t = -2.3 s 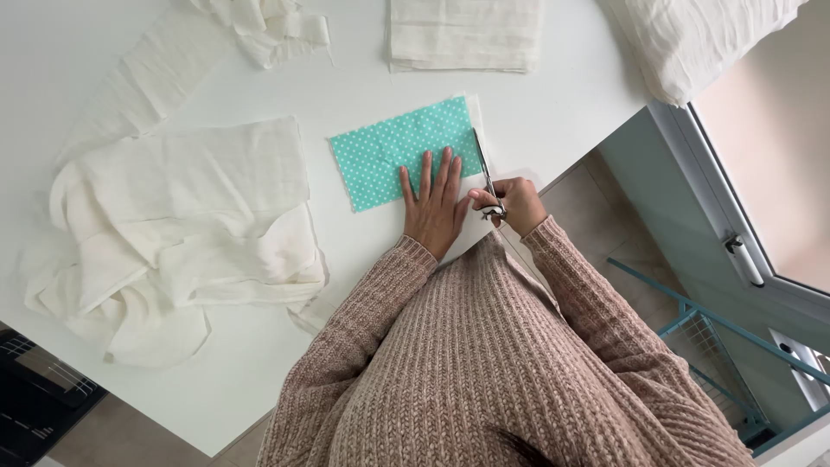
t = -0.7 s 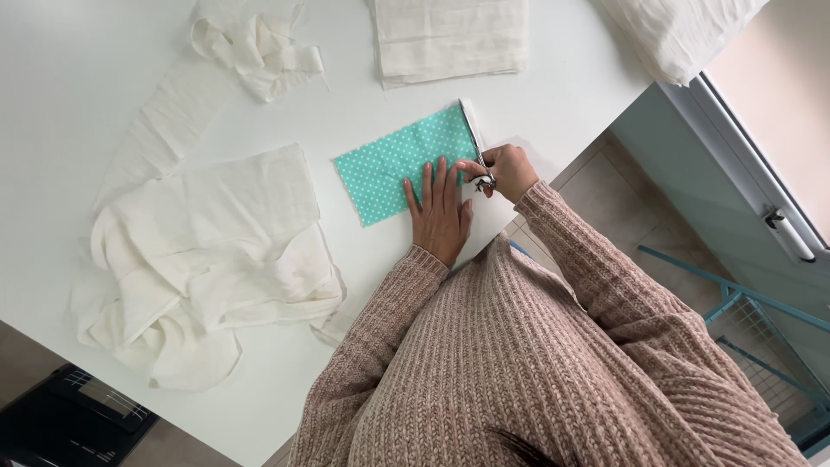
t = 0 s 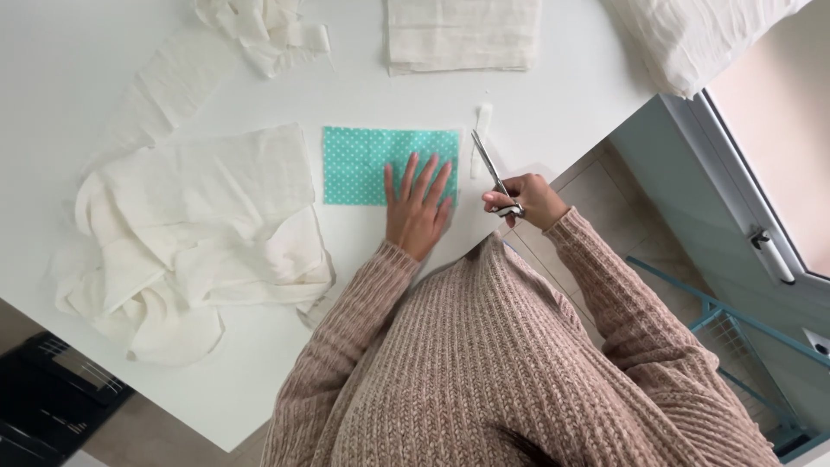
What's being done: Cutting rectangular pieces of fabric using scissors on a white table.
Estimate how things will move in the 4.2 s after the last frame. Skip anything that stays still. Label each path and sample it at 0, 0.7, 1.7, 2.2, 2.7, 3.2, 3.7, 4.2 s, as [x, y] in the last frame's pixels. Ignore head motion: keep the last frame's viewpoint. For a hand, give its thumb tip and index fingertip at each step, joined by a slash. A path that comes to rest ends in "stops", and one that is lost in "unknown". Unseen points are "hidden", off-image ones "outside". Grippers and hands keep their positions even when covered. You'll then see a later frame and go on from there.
teal polka-dot fabric rectangle: [389, 165] [376, 165] [373, 159] [373, 159] [375, 165] [375, 165] [394, 179] [411, 162]
metal scissors: [498, 183] [515, 193] [486, 217] [481, 215] [499, 175] [475, 177] [476, 123] [496, 105]
left hand: [449, 193]/[450, 162] [441, 207]/[445, 181] [434, 206]/[442, 179] [435, 206]/[441, 180] [435, 208]/[441, 183] [439, 213]/[442, 184] [361, 147]/[317, 118] [385, 140]/[383, 133]
right hand: [486, 201]/[492, 209] [505, 213]/[515, 219] [482, 238]/[492, 232] [474, 232]/[487, 228] [484, 199]/[496, 194] [471, 193]/[464, 169] [484, 151]/[478, 109] [425, 163]/[430, 139]

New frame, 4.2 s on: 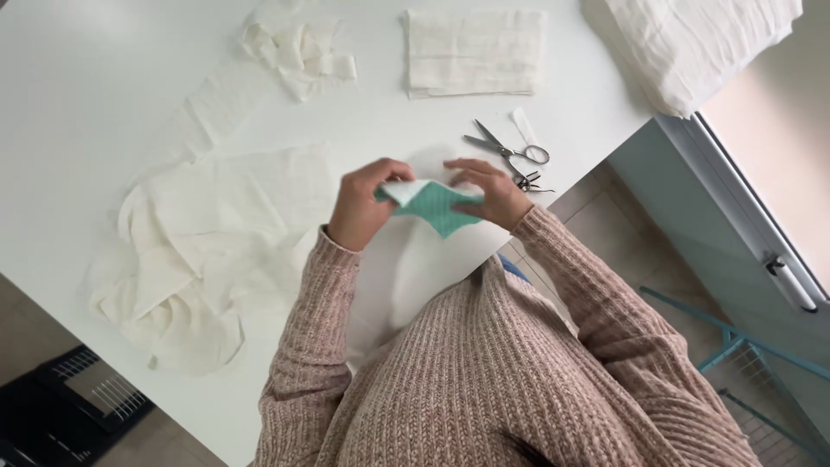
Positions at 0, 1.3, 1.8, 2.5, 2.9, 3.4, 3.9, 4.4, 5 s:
teal polka-dot fabric rectangle: [434, 205] [446, 82] [447, 84] [404, 62] [335, 135] [372, 157] [350, 201] [465, 164] [451, 216]
large white gauze cloth: [214, 253] [214, 253] [214, 253] [214, 253] [214, 253] [214, 253] [214, 253] [214, 253] [298, 261]
white gauze rectangle: [405, 191] hidden hidden [470, 52] stops
thin white fabric scrap: [524, 127] hidden hidden [527, 131] [542, 120] hidden hidden hidden hidden
left hand: [413, 185]/[413, 180] [510, 109]/[512, 91] [510, 107]/[507, 100] [372, 81]/[375, 79] [306, 166]/[299, 151] [316, 180]/[316, 167] [298, 244]/[297, 228] [520, 209]/[522, 191] [439, 249]/[431, 228]
right hand: [447, 206]/[451, 183] [523, 101]/[524, 71] [524, 96]/[524, 79] [524, 135]/[521, 130] [545, 116]/[543, 110] [528, 155]/[535, 153] outside [502, 148]/[486, 137] [446, 187]/[444, 177]

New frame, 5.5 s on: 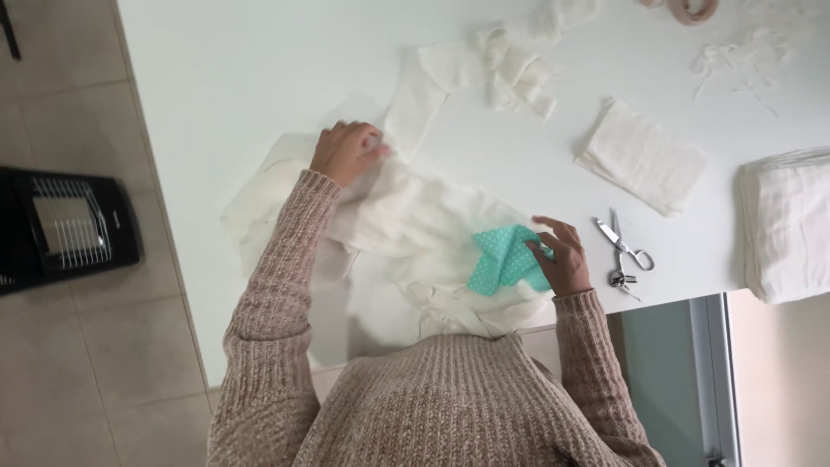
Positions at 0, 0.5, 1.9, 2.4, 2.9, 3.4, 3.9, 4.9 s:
teal polka-dot fabric rectangle: [510, 258] [502, 259] [675, 346] [652, 346] [652, 345] [606, 360] [555, 318] [529, 358]
large white gauze cloth: [396, 227] [395, 194] [514, 240] [505, 239] [497, 243] [445, 183] [419, 186] hidden
left hand: [389, 150]/[378, 138] outside [422, 211]/[415, 195] [423, 179]/[424, 177] [424, 194]/[427, 190] [227, 57]/[228, 50] outside unknown
right hand: [526, 241]/[530, 238] [523, 263]/[530, 255] [751, 325]/[739, 347] [696, 321]/[700, 346] [694, 326]/[697, 342] [603, 338]/[601, 346] [595, 302]/[591, 295] [552, 368]/[548, 351]

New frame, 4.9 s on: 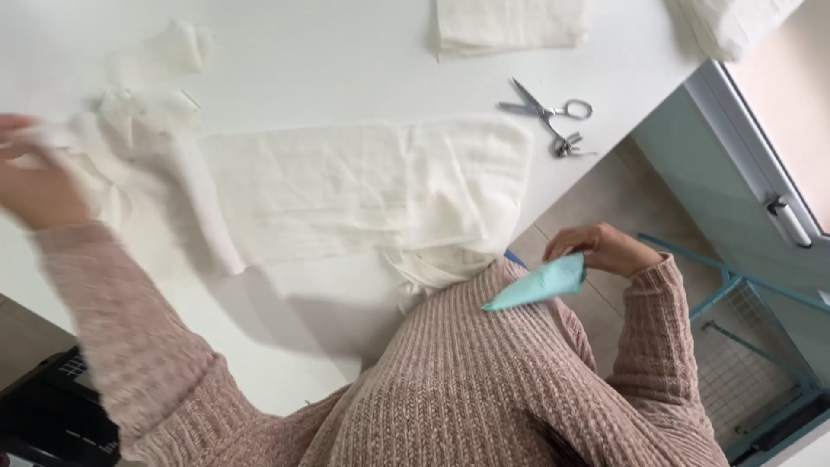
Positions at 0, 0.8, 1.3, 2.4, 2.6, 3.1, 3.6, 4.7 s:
teal polka-dot fabric rectangle: [538, 283] [552, 252] [557, 238] [549, 248] [552, 245] [553, 249] [547, 249] [483, 213]
large white gauze cloth: hidden [349, 190] [318, 215] [351, 181] [354, 185] [359, 185] [364, 192] [308, 182]
right hand: [565, 275]/[549, 265] [557, 229]/[544, 228] [550, 197]/[538, 197] [539, 226]/[522, 232] [551, 223]/[525, 227] [551, 231]/[534, 227] [546, 226]/[522, 229] [494, 200]/[489, 185]

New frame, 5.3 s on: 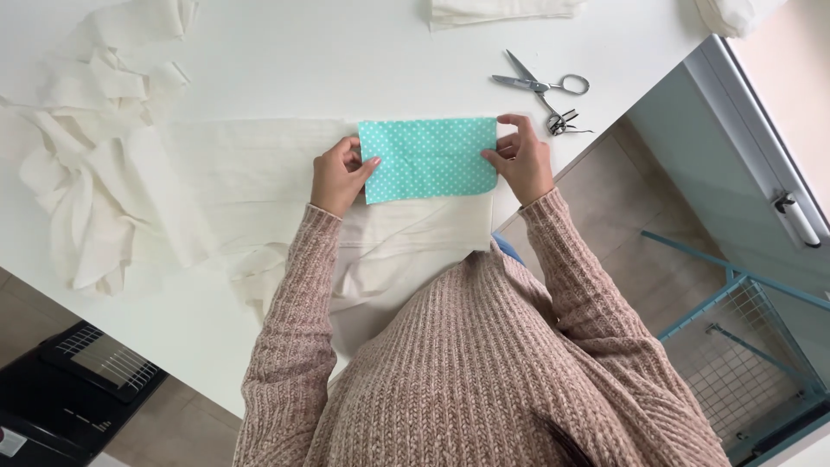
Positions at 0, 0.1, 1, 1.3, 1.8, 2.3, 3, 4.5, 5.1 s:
teal polka-dot fabric rectangle: [428, 158] [428, 155] [429, 159] [430, 159] [430, 161] [431, 159] [436, 159] [440, 178] [440, 178]
metal scissors: [539, 87] [539, 87] [539, 87] [539, 87] [539, 87] [539, 87] [539, 87] [593, 221] [566, 206]
left hand: [376, 158]/[366, 146] [374, 157]/[362, 139] [374, 159]/[352, 141] [374, 162]/[352, 146] [370, 161]/[349, 145] [375, 163]/[352, 145] [418, 157]/[407, 134] [524, 230]/[515, 217] [525, 224]/[516, 214]
right hand: [486, 151]/[503, 118] [487, 152]/[504, 119] [489, 155]/[511, 112] [490, 154]/[511, 111] [490, 155]/[511, 112] [490, 153]/[510, 109] [488, 142]/[500, 108] [625, 225]/[598, 205] [588, 216]/[595, 207]

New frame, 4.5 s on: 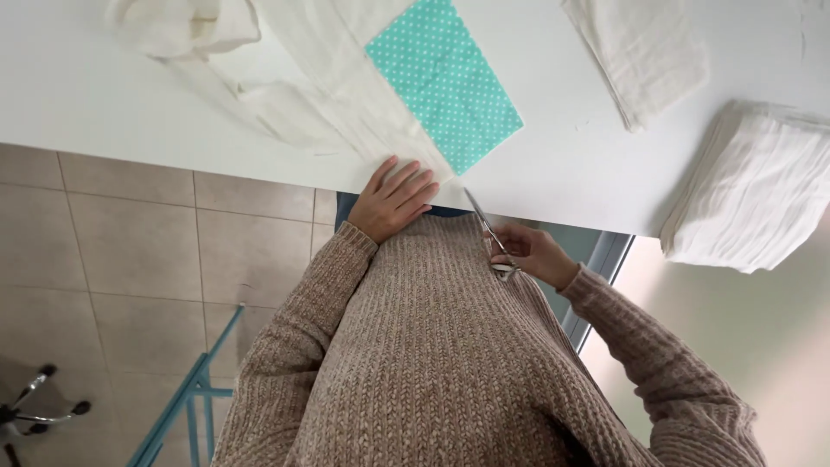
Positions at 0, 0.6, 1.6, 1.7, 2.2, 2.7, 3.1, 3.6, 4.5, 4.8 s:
metal scissors: [493, 236] [490, 208] [490, 187] [489, 184] [487, 176] [480, 163] [478, 151] [477, 137] [468, 122] [457, 113]
left hand: [435, 200]/[439, 182] [440, 195]/[444, 180] [444, 190]/[446, 179] [443, 189]/[445, 179] [442, 191]/[448, 180] [442, 195]/[451, 184] [444, 197]/[454, 186] [449, 198]/[459, 187] [446, 203]/[464, 192] [447, 205]/[463, 194]
right hand: [498, 260]/[491, 230] [482, 232]/[491, 229] [486, 214]/[494, 212] [486, 213]/[494, 213] [482, 204]/[491, 202] [477, 195]/[487, 191] [476, 185]/[487, 184] [477, 174]/[488, 174] [471, 156]/[479, 158] [459, 148]/[468, 148]

